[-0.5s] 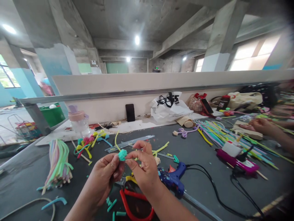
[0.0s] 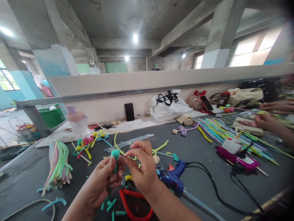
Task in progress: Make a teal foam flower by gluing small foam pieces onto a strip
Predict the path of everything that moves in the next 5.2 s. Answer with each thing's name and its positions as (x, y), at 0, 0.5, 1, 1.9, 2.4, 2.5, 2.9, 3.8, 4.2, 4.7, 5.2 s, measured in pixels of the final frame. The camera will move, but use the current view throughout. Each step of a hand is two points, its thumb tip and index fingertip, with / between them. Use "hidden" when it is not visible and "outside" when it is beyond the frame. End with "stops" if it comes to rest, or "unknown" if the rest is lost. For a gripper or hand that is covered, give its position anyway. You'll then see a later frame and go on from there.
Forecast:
teal foam flower with stem: (115, 155) (119, 157) (122, 158) (115, 156) (114, 157) (114, 157) (115, 157) (118, 160) (117, 161) (115, 159) (117, 161)
left hand: (117, 156)/(123, 165) (115, 152)/(122, 170) (123, 157)/(126, 162) (116, 159)/(117, 162) (116, 159)/(117, 162) (116, 159)/(117, 163) (116, 159)/(116, 163) (120, 163)/(118, 165) (117, 161)/(116, 169) (116, 161)/(115, 169) (118, 162)/(116, 167)
right hand: (128, 158)/(126, 157) (126, 157)/(122, 149) (127, 155)/(123, 152) (123, 164)/(115, 159) (124, 163)/(116, 159) (124, 163)/(116, 159) (124, 162)/(117, 159) (122, 163)/(121, 165) (128, 156)/(123, 154) (124, 162)/(119, 161) (123, 161)/(121, 165)

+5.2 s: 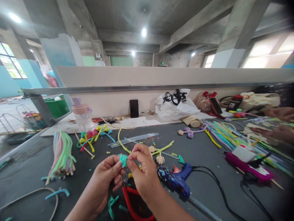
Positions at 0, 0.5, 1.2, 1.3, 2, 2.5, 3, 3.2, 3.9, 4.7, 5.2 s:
teal foam flower with stem: (124, 160) (122, 159) (124, 162) (124, 160) (129, 156) (125, 162) (124, 161) (122, 163) (125, 157) (122, 158) (123, 160)
left hand: (125, 161)/(122, 166) (124, 161)/(121, 163) (126, 165)/(124, 166) (125, 163)/(124, 162) (118, 161)/(119, 158) (121, 161)/(121, 164) (121, 161)/(122, 165) (121, 163)/(119, 170) (119, 161)/(120, 163) (118, 163)/(119, 168) (118, 167)/(120, 173)
right hand: (129, 160)/(128, 163) (132, 160)/(127, 159) (129, 162)/(128, 163) (130, 158)/(130, 155) (128, 160)/(124, 149) (127, 163)/(117, 156) (127, 162)/(117, 155) (127, 163)/(116, 157) (126, 161)/(124, 150) (122, 163)/(125, 159) (123, 163)/(125, 162)

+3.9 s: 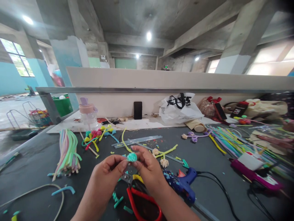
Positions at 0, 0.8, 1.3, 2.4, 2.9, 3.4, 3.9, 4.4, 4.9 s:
teal foam flower with stem: (132, 158) (130, 159) (130, 160) (137, 151) (149, 141) (146, 143) (143, 147) stops
left hand: (127, 162)/(126, 164) (126, 164)/(126, 168) (126, 167)/(128, 173) (131, 157)/(135, 152) (138, 147)/(140, 144) unknown
right hand: (132, 162)/(131, 151) (130, 164)/(132, 160) (130, 164)/(132, 162) (140, 157)/(139, 155) (152, 144)/(153, 146) (151, 147)/(150, 145) (145, 150)/(146, 150) stops

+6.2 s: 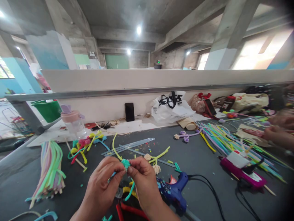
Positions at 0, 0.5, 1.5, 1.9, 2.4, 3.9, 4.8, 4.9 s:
teal foam flower with stem: (125, 164) (131, 158) (126, 161) (125, 162) (125, 162) (125, 162) (130, 162) (129, 164)
left hand: (123, 170)/(126, 173) (113, 166)/(117, 162) (121, 167)/(121, 165) (122, 168)/(122, 166) (122, 168)/(124, 172) (122, 168)/(123, 170) (114, 169)/(117, 168) (116, 170)/(119, 170)
right hand: (126, 168)/(129, 165) (134, 162)/(136, 159) (127, 168)/(129, 164) (127, 167)/(129, 165) (127, 168)/(129, 165) (132, 169)/(128, 167) (131, 168)/(134, 164) (131, 168)/(134, 166)

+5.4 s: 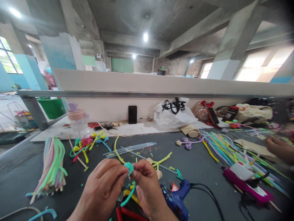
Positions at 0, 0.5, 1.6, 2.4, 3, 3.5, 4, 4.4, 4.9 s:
left hand: (123, 173)/(129, 171) (124, 175)/(130, 175) (123, 172)/(128, 174) (121, 172)/(129, 169) (123, 173)/(128, 173) (120, 171)/(127, 167) (124, 173)/(128, 176) (121, 177)/(130, 179) (115, 164)/(119, 160)
right hand: (131, 172)/(135, 169) (131, 172)/(135, 169) (132, 171)/(135, 168) (132, 171)/(135, 168) (134, 169)/(136, 167) (135, 170)/(136, 165) (134, 171)/(135, 168) (132, 173)/(133, 171) (136, 170)/(136, 165)

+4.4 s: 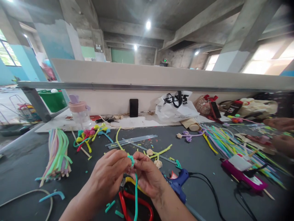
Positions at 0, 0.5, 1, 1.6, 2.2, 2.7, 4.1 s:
teal foam flower with stem: (131, 160) (134, 152) (132, 151) (100, 192) hidden hidden hidden
left hand: (124, 164)/(133, 166) (117, 152)/(121, 149) (137, 159)/(136, 149) (97, 214)/(107, 185) unknown
right hand: (134, 161)/(136, 159) (139, 158)/(138, 153) (135, 159)/(139, 153) (129, 165)/(130, 166) unknown

